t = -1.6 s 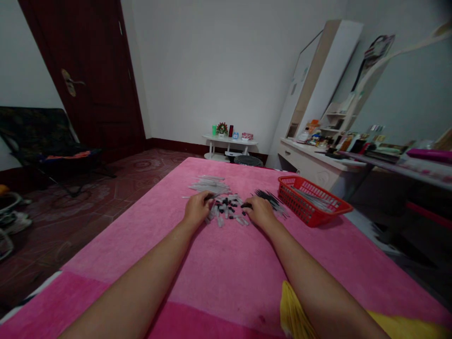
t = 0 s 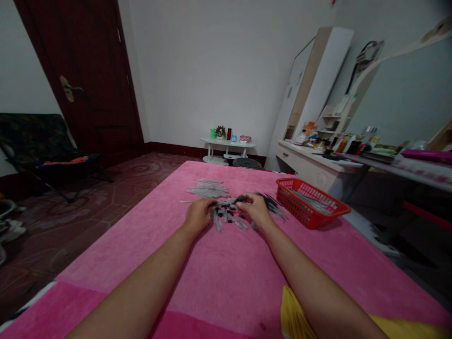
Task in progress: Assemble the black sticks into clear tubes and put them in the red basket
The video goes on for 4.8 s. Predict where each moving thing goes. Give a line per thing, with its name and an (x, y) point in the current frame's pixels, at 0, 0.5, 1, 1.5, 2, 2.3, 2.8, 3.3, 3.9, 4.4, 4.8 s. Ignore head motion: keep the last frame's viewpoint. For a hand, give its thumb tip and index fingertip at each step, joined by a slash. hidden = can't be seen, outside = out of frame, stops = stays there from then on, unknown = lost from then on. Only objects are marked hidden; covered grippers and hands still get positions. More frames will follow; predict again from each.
clear pen tube: (205, 201) (205, 200) (205, 200) (205, 201) (207, 201) (207, 201) (207, 201) (206, 200) (206, 200) (198, 199) (203, 189)
left hand: (213, 208)/(218, 204) (213, 209)/(219, 203) (214, 208)/(219, 204) (214, 208)/(219, 204) (214, 209)/(220, 205) (214, 209)/(220, 204) (213, 209)/(219, 205) (213, 210)/(220, 205) (213, 211)/(220, 206) (210, 203)/(214, 197) (209, 194)/(206, 191)
right hand: (237, 204)/(237, 201) (238, 204)/(235, 201) (238, 202)/(238, 199) (237, 205)/(237, 202) (237, 206)/(234, 204) (236, 201)/(237, 209) (236, 204)/(236, 206) (236, 203)/(236, 207) (236, 204)/(236, 211) (244, 223)/(247, 223) (248, 220)/(248, 221)

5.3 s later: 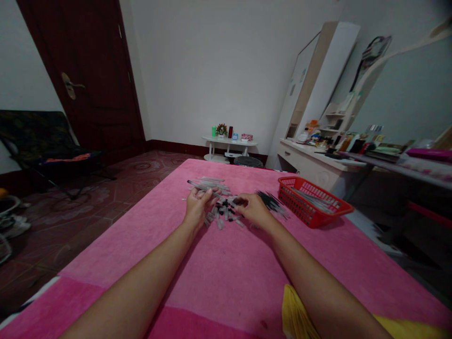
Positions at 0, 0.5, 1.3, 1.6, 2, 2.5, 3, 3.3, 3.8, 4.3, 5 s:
clear pen tube: (202, 189) (208, 192) (206, 194) (207, 194) (211, 196) (213, 197) (216, 197) (222, 197) (306, 183) (297, 178) hidden
left hand: (214, 189)/(207, 188) (219, 193)/(211, 191) (216, 192)/(207, 191) (217, 192)/(208, 191) (221, 195)/(215, 194) (221, 197)/(214, 197) (225, 199)/(218, 198) (229, 199)/(223, 199) (200, 192)/(201, 191) (203, 202)/(206, 198) (201, 201)/(203, 199)

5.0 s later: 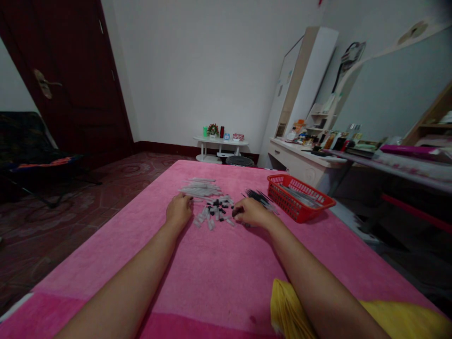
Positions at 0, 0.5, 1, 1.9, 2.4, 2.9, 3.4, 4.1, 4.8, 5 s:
clear pen tube: (197, 198) (198, 198) (206, 197) (209, 197) (210, 198) (210, 197) (209, 199) (194, 199) (204, 200) (204, 200)
black ink refill stick: hidden hidden (253, 199) (242, 197) (235, 197) (233, 196) (222, 200) hidden hidden hidden
left hand: (191, 203)/(193, 200) (192, 203)/(193, 202) (199, 202)/(203, 199) (199, 202)/(204, 199) (202, 204)/(206, 201) (202, 205)/(208, 202) (207, 206)/(213, 203) (202, 201)/(205, 197) (209, 207)/(215, 203) (209, 207)/(215, 203)
right hand: (240, 219)/(234, 218) (256, 204)/(253, 200) (265, 206)/(263, 205) (245, 202)/(241, 200) (245, 199)/(241, 198) (244, 198)/(241, 197) (231, 200)/(229, 200) (236, 216)/(233, 214) (227, 208)/(224, 204) (227, 208)/(223, 204)

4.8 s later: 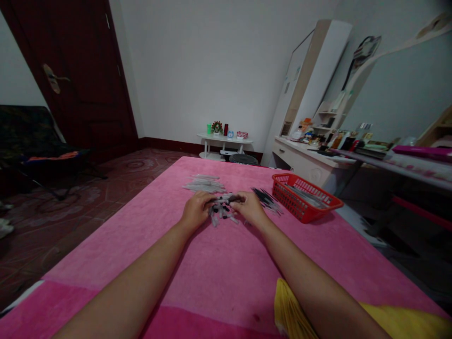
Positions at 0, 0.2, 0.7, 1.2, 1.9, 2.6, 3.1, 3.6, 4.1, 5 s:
clear pen tube: (208, 197) (208, 197) (208, 197) (208, 198) (208, 197) (208, 197) (208, 196) (196, 188) (205, 192) (205, 193)
clear pen cap: hidden hidden hidden hidden hidden hidden hidden (228, 215) (236, 193) (231, 194)
left hand: (213, 204)/(219, 200) (213, 204)/(219, 200) (214, 205)/(220, 202) (216, 206)/(222, 203) (215, 206)/(221, 203) (215, 207)/(221, 204) (213, 204)/(219, 202) (201, 187)/(195, 186) (208, 190)/(204, 189) (207, 188)/(205, 188)
right hand: (231, 205)/(228, 201) (231, 205)/(228, 202) (231, 203)/(227, 201) (229, 199)/(232, 206) (229, 203)/(230, 205) (230, 202)/(230, 206) (231, 201)/(232, 208) (232, 217)/(232, 213) (234, 194)/(234, 193) (231, 195)/(233, 194)

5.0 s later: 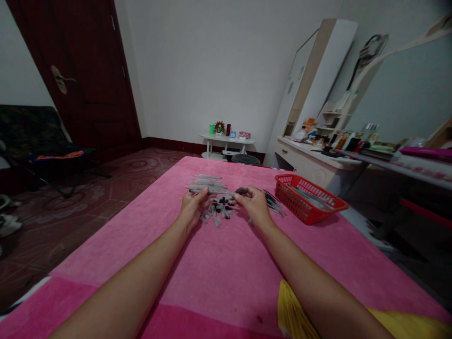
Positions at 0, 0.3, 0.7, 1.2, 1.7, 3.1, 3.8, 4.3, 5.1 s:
clear pen tube: (208, 193) (212, 193) (216, 194) (220, 195) (263, 170) hidden hidden hidden hidden
black ink refill stick: hidden hidden hidden hidden hidden (245, 192) (242, 199) (234, 196) hidden
left hand: (210, 188)/(208, 188) (212, 189)/(211, 190) (214, 191)/(210, 193) (217, 193)/(212, 192) (209, 189)/(209, 185) (206, 199)/(209, 197) (206, 199)/(210, 196) (217, 203)/(222, 198) (209, 191)/(211, 189)
right hand: (234, 196)/(236, 195) (235, 197)/(232, 196) (234, 197)/(237, 197) (236, 198)/(239, 198) (276, 175)/(273, 174) (257, 200)/(255, 199) (255, 202)/(251, 202) (241, 197)/(238, 197) (241, 205)/(239, 202)

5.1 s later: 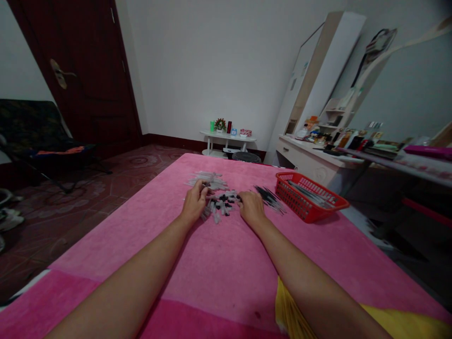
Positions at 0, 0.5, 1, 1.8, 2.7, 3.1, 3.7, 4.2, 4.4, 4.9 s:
clear pen tube: (200, 189) (203, 194) (207, 194) (209, 195) stops
left hand: (208, 188)/(211, 186) (213, 197)/(218, 196) (215, 199)/(220, 197) (215, 201)/(221, 197) stops

